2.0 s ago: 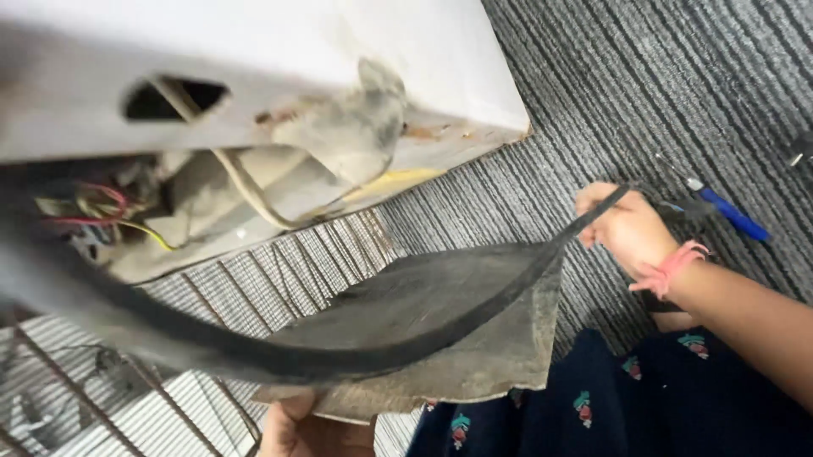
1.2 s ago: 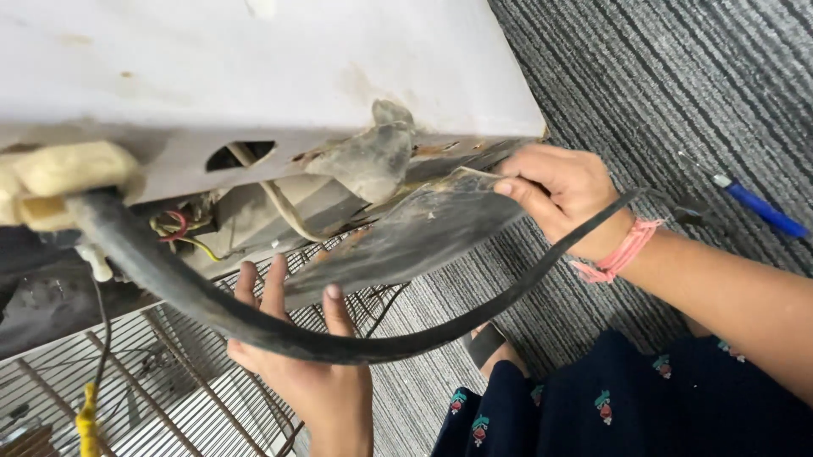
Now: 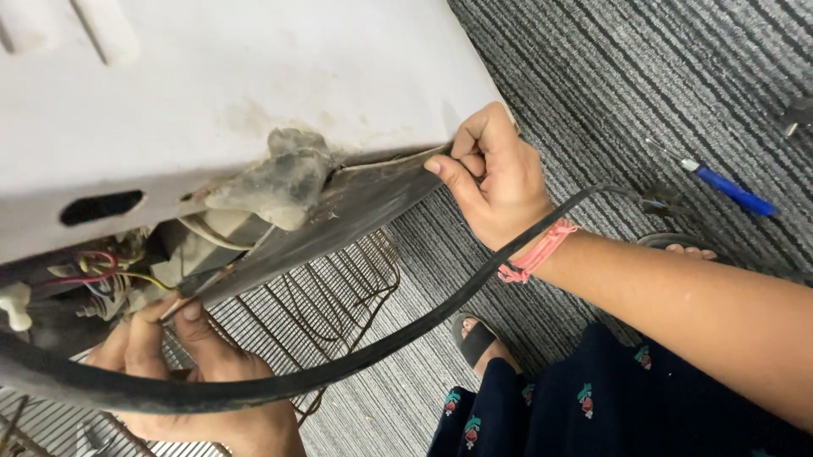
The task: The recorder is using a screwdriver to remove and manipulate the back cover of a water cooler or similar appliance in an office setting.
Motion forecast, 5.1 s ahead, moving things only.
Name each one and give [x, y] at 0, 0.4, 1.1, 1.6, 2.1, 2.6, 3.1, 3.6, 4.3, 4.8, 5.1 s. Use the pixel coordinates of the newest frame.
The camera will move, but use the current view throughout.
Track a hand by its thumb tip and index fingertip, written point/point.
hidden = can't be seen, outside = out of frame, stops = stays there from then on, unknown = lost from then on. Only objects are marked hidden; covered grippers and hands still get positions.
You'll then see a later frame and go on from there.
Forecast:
dark gray metal cover panel: [328, 228] [316, 233] [330, 235] [332, 237] [323, 242] [321, 241] [325, 239] [338, 240] [340, 241] [335, 241] [330, 243]
left hand: [172, 306]/[167, 308] [173, 312]/[161, 305] [176, 312]/[155, 304] [183, 318]/[165, 310] [182, 323]/[167, 317] [184, 325]/[172, 320] [185, 331]/[174, 323] [199, 334]/[188, 330] [208, 321]/[193, 324] [208, 313]/[186, 312] [206, 318]/[186, 316]
right hand: [434, 156]/[466, 146] [429, 164]/[456, 152] [521, 229]/[521, 232] [496, 222]/[476, 196] [449, 192]/[439, 171] [445, 191]/[443, 183] [437, 188]/[447, 181] [439, 191]/[460, 173] [445, 187]/[459, 171] [442, 185]/[453, 168] [437, 185]/[446, 168]

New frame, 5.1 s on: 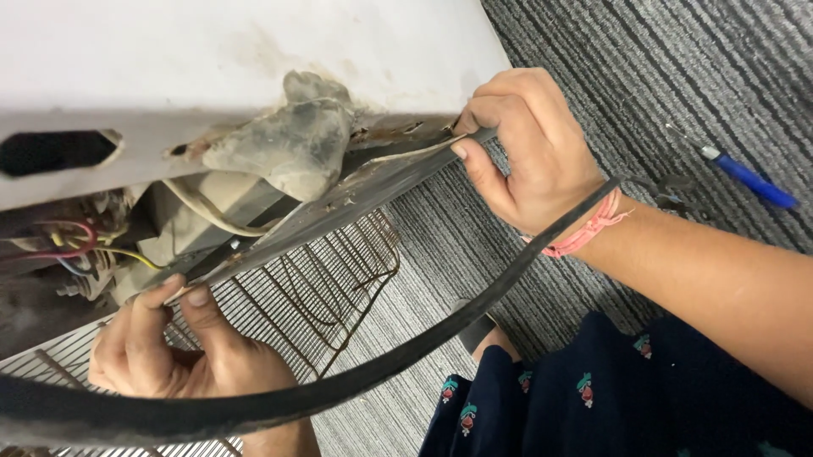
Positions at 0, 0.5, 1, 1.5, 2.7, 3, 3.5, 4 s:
dark gray metal cover panel: [338, 206] [331, 208] [321, 212] [325, 213] [351, 189] [356, 187] [366, 183] [356, 184]
left hand: [203, 291]/[180, 288] [191, 293]/[174, 291] [167, 280]/[160, 281] [154, 280]/[125, 292] [186, 269]/[159, 272] [193, 268]/[172, 273] [211, 270]/[184, 278] [211, 275]/[192, 287]
right hand: [458, 140]/[471, 117] [445, 138]/[472, 110] [445, 133]/[470, 109] [451, 131]/[468, 101] [470, 129]/[503, 99] [473, 129]/[507, 98] [484, 127]/[510, 108] [482, 125]/[508, 106]

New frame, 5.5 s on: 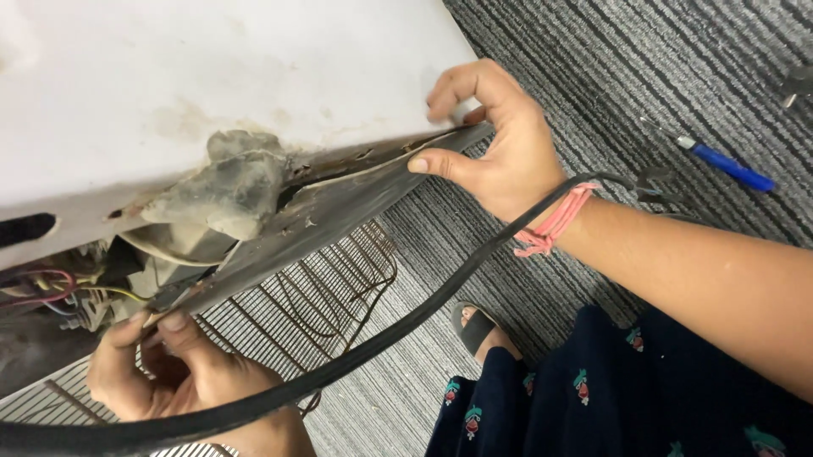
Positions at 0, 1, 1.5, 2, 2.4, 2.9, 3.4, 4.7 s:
dark gray metal cover panel: [311, 226] [296, 225] [286, 227] [321, 220] [308, 234] [302, 239] [316, 230] [335, 221]
left hand: [164, 309]/[145, 318] [183, 287]/[132, 314] [171, 291]/[119, 317] [193, 301]/[132, 321] [202, 297]/[123, 327] [242, 281]/[114, 333] [199, 299]/[173, 313] [208, 280]/[170, 292]
right hand: [412, 165]/[433, 112] [401, 160]/[438, 124] [391, 163]/[424, 125] [439, 139]/[460, 112] [423, 159]/[451, 133] [401, 169]/[434, 148] [405, 159]/[444, 139] [670, 175]/[687, 161]

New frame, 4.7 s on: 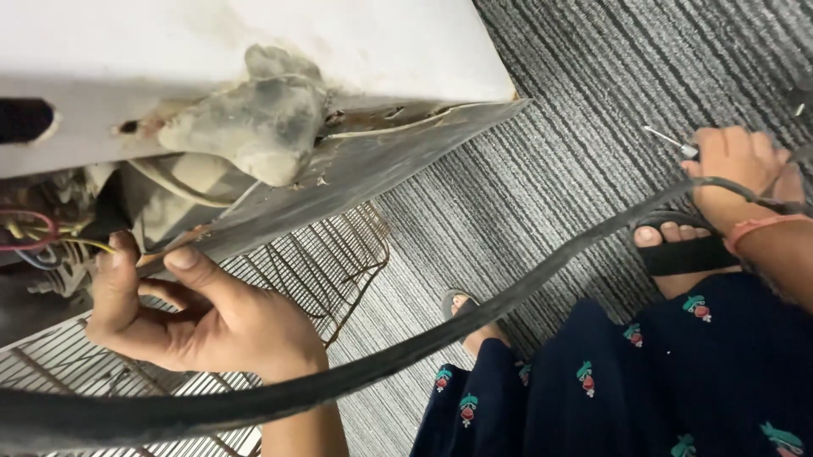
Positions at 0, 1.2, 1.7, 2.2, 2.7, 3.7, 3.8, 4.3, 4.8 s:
dark gray metal cover panel: [328, 188] [341, 188] [342, 187] [338, 193] [333, 197] [331, 196] [330, 195] [340, 198] [241, 295]
blue-handled screwdriver: [691, 151] [518, 213] [522, 214] [522, 216] [528, 199] [513, 211] [510, 210] [491, 220] [480, 231]
left hand: [176, 245]/[132, 256] [197, 251]/[152, 261] [199, 247]/[154, 257] [195, 250]/[152, 263] [196, 257]/[155, 271] [188, 254]/[160, 271] [190, 252]/[157, 269] [208, 257]/[184, 265] [228, 265]/[194, 248]
right hand: [686, 169]/[707, 154] [521, 248]/[519, 204] [526, 249]/[526, 203] [527, 249]/[524, 204] [536, 237]/[532, 192] [520, 246]/[517, 196] [520, 248]/[515, 195] [505, 245]/[468, 239] [465, 245]/[472, 242]

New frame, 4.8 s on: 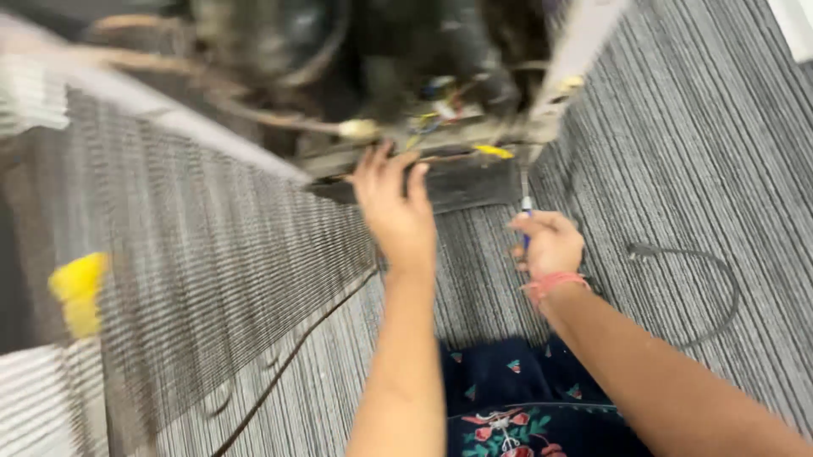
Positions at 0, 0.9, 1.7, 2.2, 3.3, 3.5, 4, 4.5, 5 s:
dark gray metal cover panel: [438, 182] [391, 198] stops
blue-handled screwdriver: [527, 212] [525, 182] [541, 166] [524, 188] [533, 179] [515, 189] [515, 184] [517, 184] [527, 190]
left hand: [420, 169]/[408, 152] [496, 309]/[490, 299] [501, 288]/[507, 274] [501, 282]/[518, 272] [520, 264]/[537, 269] [499, 273]/[504, 272] [469, 274]/[469, 268] stops
right hand: [515, 220]/[518, 219] [531, 168]/[515, 174] [528, 167]/[520, 172] [530, 167]/[501, 177] [523, 198]/[541, 207] [522, 190]/[510, 208] [511, 192]/[506, 199] [512, 183]/[507, 187] [509, 192]/[524, 178]

